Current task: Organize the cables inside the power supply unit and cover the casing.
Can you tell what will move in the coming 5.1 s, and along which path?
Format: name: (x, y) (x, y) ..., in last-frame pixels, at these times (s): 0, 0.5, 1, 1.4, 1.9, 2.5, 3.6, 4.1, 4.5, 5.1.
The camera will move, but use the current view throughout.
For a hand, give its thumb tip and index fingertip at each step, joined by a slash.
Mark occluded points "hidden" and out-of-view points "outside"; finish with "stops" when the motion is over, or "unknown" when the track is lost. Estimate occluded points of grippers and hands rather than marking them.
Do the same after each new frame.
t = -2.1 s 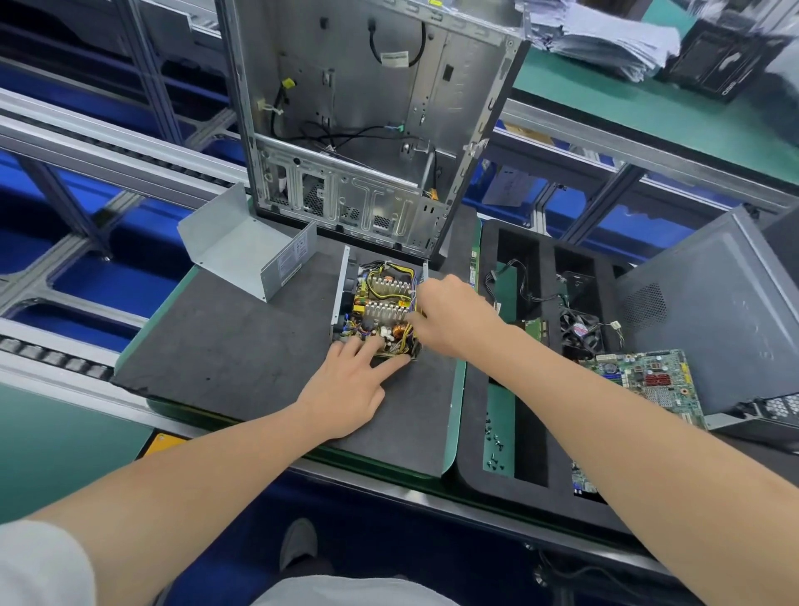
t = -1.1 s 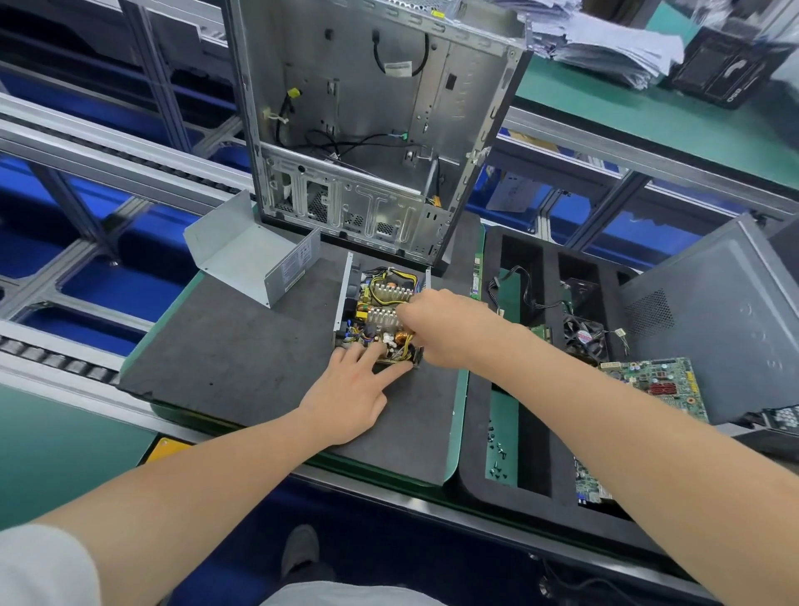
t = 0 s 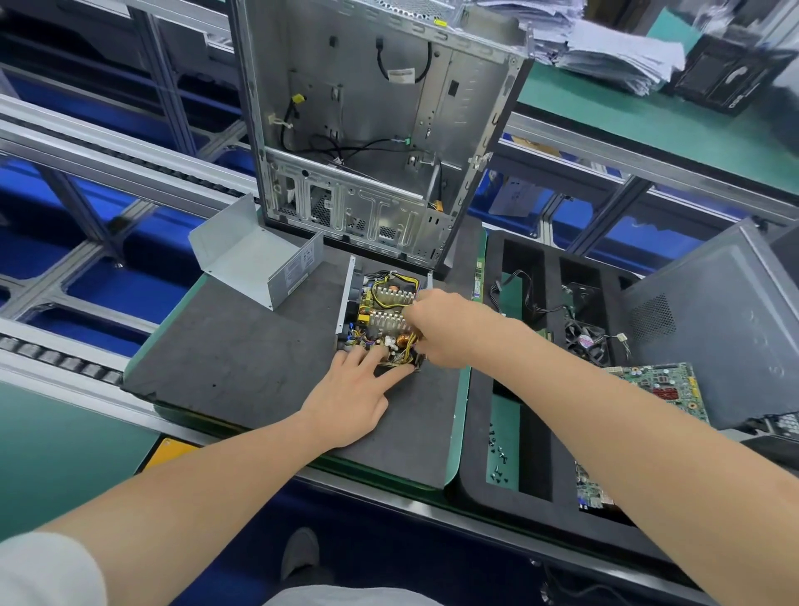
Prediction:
yellow and black screwdriver: (412, 306) hidden hidden hidden (451, 283) (470, 248) (420, 262) (450, 255) (456, 256) (465, 271)
yellow and black cable bundle with white connectors: (401, 302) (402, 302) (401, 303) (402, 301) (414, 309) (423, 316) (399, 267) (423, 249) (423, 230) (441, 229)
left hand: (380, 394)/(402, 365) (380, 394)/(402, 364) (379, 394)/(399, 367) (379, 394)/(403, 365) (383, 397)/(410, 365) (378, 299)/(394, 294) (385, 264)/(371, 264) (395, 282)/(382, 264) (394, 256)/(379, 261) (440, 225)/(438, 223)
right hand: (422, 333)/(424, 328) (416, 329)/(428, 322) (422, 325)/(432, 322) (419, 341)/(424, 332) (436, 290)/(452, 293) (455, 249)/(472, 267) (416, 278)/(423, 274) (435, 258)/(438, 275) (436, 245)/(436, 258) (435, 250)/(430, 251)

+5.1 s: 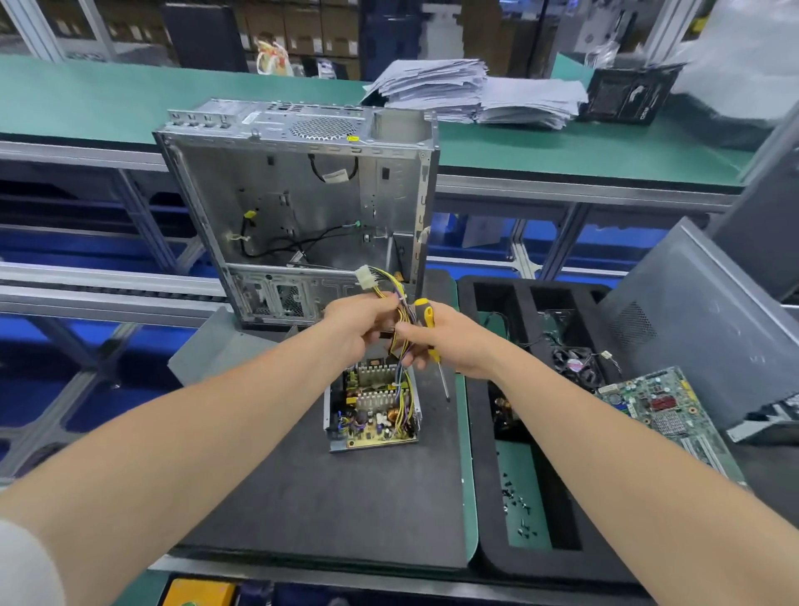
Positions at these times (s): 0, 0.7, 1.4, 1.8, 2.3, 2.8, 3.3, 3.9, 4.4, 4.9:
power supply unit: (373, 402) (383, 404) (382, 399) (378, 394) (380, 395) (380, 395) (374, 391) (373, 392) (372, 389) (350, 394)
yellow and black screwdriver: (431, 337) (475, 390) (499, 405) (509, 399) (497, 356) (435, 408) (434, 406) (433, 398) (433, 395) (420, 372)
yellow and black cable bundle with white connectors: (397, 306) (447, 368) (468, 389) (468, 392) (462, 379) (466, 375) (489, 375) (484, 367) (484, 363) (474, 360)
left hand: (398, 299)/(395, 297) (405, 444)/(422, 413) (417, 447)/(412, 432) (415, 441)/(417, 432) (417, 423)/(417, 423) (407, 432)/(403, 423) (416, 435)/(393, 421) (412, 425)/(391, 421) (415, 427)/(397, 395) (403, 419)/(385, 372)
right hand: (397, 326)/(394, 326) (446, 376)/(441, 381) (459, 397)/(448, 403) (478, 385)/(476, 394) (485, 353)/(483, 341) (432, 414)/(435, 410) (423, 427)/(447, 421) (419, 422)/(424, 401) (420, 413)/(422, 393) (404, 380)/(417, 387)

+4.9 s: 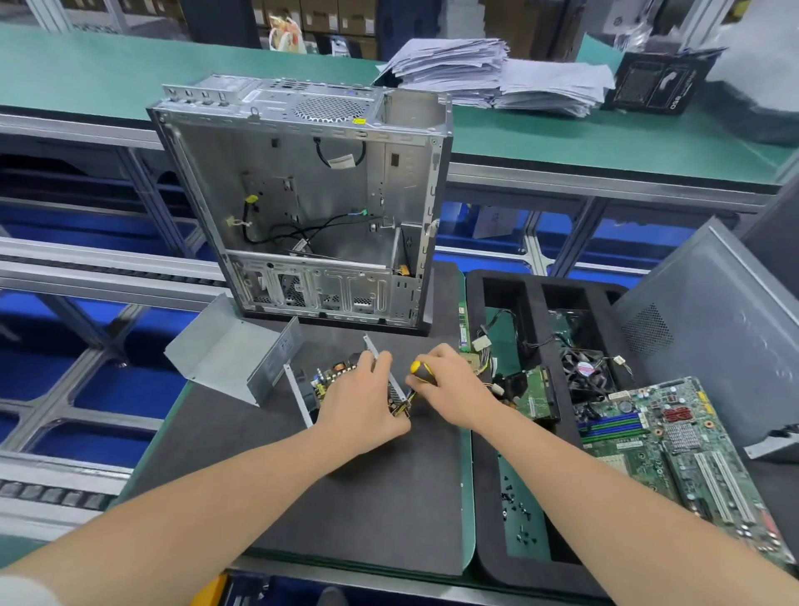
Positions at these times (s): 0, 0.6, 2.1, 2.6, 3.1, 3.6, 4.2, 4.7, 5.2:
power supply unit: (350, 394) (340, 406) (351, 414) (351, 414) (351, 414) (341, 423) (356, 423) (357, 431) (357, 431)
grey U-shaped metal cover: (232, 352) (232, 352) (232, 352) (232, 352) (232, 352) (232, 352) (232, 352) (229, 352) (252, 300)
yellow and black screwdriver: (423, 372) (426, 371) (464, 349) (504, 356) (468, 354) (424, 388) (404, 355) (353, 322) (344, 304)
yellow and black cable bundle with white connectors: (481, 362) (408, 341) (403, 386) (403, 386) (403, 386) (394, 386) (374, 357) (325, 339) (321, 342)
small square CPU chip: hidden hidden (454, 353) (478, 363) stops
left hand: (404, 420)/(387, 369) (407, 414)/(384, 378) (440, 336)/(447, 338) (443, 348)/(464, 351) (415, 376)/(424, 383) (382, 403)/(393, 382) (346, 374)/(361, 357) (267, 342)/(259, 352) (204, 256)/(206, 266)
right hand: (407, 379)/(419, 387) (409, 362)/(406, 358) (437, 354)/(462, 356) (489, 366)/(494, 371) (451, 366)/(457, 371) (408, 415)/(413, 407) (404, 373)/(407, 375) (349, 334)/(356, 340) (312, 314)/(316, 310)

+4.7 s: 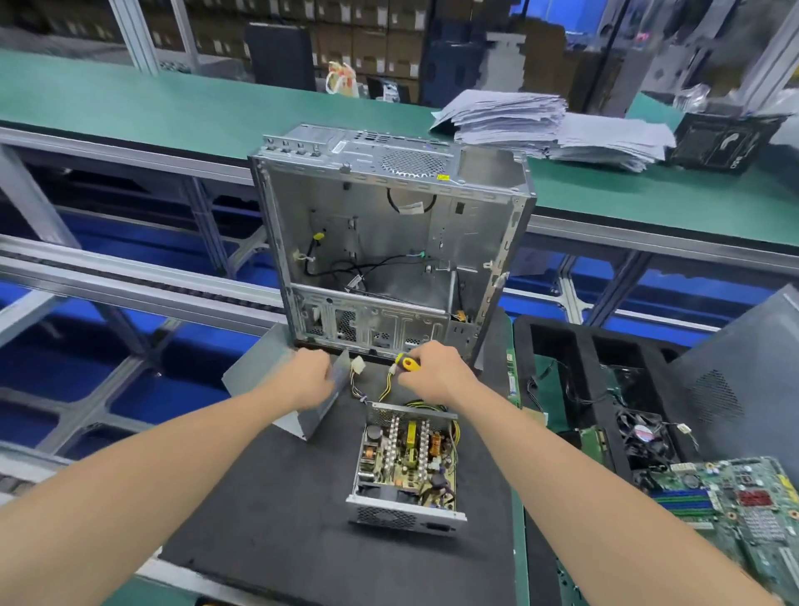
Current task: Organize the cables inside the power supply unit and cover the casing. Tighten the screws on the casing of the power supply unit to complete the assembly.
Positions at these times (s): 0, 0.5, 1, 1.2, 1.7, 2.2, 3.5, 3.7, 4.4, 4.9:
power supply unit: (407, 470) (407, 470) (407, 470) (407, 470) (407, 470) (407, 470) (407, 470) (408, 487) (415, 473) (402, 459)
grey U-shaped metal cover: (281, 381) (313, 337) (391, 365) (412, 373) (417, 421) (415, 439) (411, 449) (412, 452) (411, 453) (404, 448)
yellow and black screwdriver: (411, 365) (407, 348) (490, 400) (511, 434) (534, 495) (529, 526) (514, 519) (511, 517) (515, 514) (485, 505)
yellow and black cable bundle with white connectors: (385, 381) (386, 386) (348, 393) (332, 397) (291, 405) stops
left hand: (322, 376)/(314, 386) (282, 292)/(283, 302) (345, 333)/(358, 366) (369, 332)/(377, 387) (387, 385)/(385, 417) (389, 402)/(392, 428) (383, 405)/(362, 422) (381, 411)/(375, 426) (372, 397)/(364, 418) (382, 390)/(384, 406)
right hand: (406, 377)/(412, 384) (376, 356)/(379, 351) (439, 359)/(439, 371) (455, 376)/(448, 375) (460, 438)/(466, 406) (455, 459)/(463, 432) (446, 460)/(451, 457) (453, 444)/(468, 469) (469, 451)/(467, 466) (467, 430)/(463, 447)

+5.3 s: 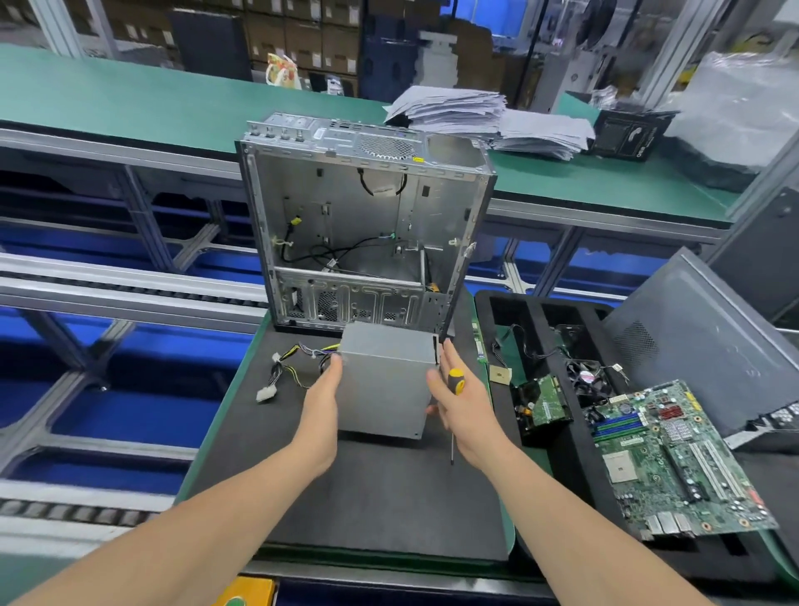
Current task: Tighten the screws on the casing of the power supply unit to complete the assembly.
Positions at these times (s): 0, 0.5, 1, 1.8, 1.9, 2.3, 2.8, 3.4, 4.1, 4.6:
power supply unit: (386, 385) (389, 400) (392, 395) (394, 396) (394, 396) (393, 392) (391, 391) (398, 391) (406, 388) (408, 387)
grey U-shaped metal cover: (386, 381) (388, 393) (393, 390) (395, 392) (395, 393) (395, 388) (391, 390) (398, 391) (406, 388) (408, 388)
yellow and black screwdriver: (456, 390) (448, 473) (452, 453) (455, 416) (455, 415) (455, 409) (455, 409) (462, 405) (470, 401) (472, 394)
left hand: (344, 353)/(365, 359) (347, 378)/(352, 400) (364, 366)/(368, 378) (360, 366)/(363, 383) (361, 363)/(363, 375) (358, 355)/(361, 377) (377, 368)/(367, 349) (366, 372)/(361, 344) (362, 356)/(370, 342) (366, 361)/(370, 344)
right hand: (429, 373)/(448, 343) (419, 380)/(433, 378) (430, 361)/(426, 377) (430, 378)/(421, 380) (430, 373)/(420, 389) (437, 366)/(434, 404) (426, 379)/(431, 359) (432, 376)/(444, 350) (440, 365)/(451, 345) (444, 367)/(451, 347)

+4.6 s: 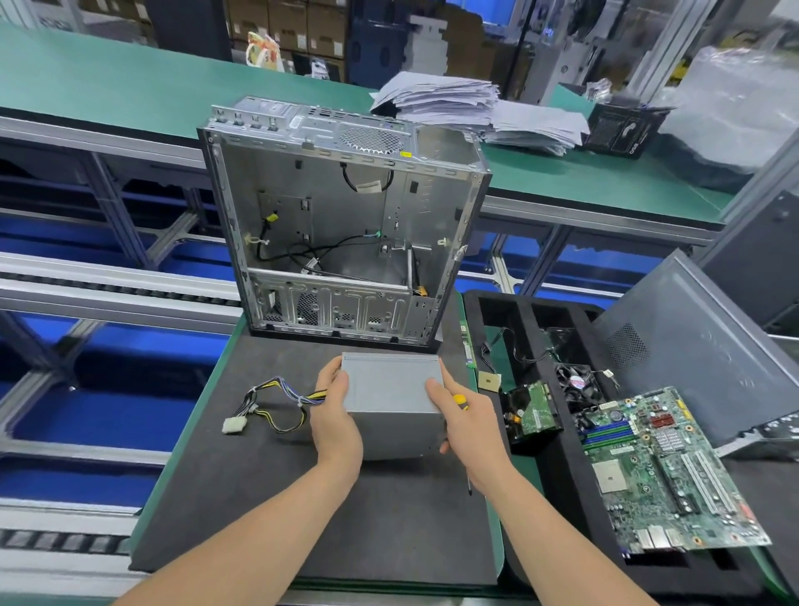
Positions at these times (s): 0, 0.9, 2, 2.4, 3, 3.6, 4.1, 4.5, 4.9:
power supply unit: (392, 407) (398, 416) (391, 420) (403, 422) (418, 416) (389, 411) (392, 413) (390, 400) (389, 398)
grey U-shaped metal cover: (392, 404) (398, 412) (391, 420) (409, 421) (435, 415) (389, 405) (392, 403) (390, 400) (389, 378)
yellow and black screwdriver: (461, 410) (462, 402) (467, 413) (468, 416) (479, 413) (448, 425) (470, 470) (499, 465) (459, 381)
yellow and black cable bundle with white connectors: (273, 400) (273, 400) (273, 400) (276, 388) (290, 387) (281, 406) stops
left hand: (346, 376)/(351, 356) (339, 379)/(353, 363) (355, 353)/(369, 344) (366, 380)/(368, 365) (397, 369)/(389, 355) (354, 366)/(369, 377) (337, 382)/(365, 384) (340, 337)/(348, 367) (361, 350)/(359, 364)
right hand: (431, 381)/(439, 357) (414, 422)/(434, 367) (434, 362)/(426, 382) (448, 368)/(434, 392) (466, 367)/(445, 381) (422, 361)/(441, 392) (439, 390)/(427, 419) (448, 352)/(447, 393) (413, 378)/(445, 395)

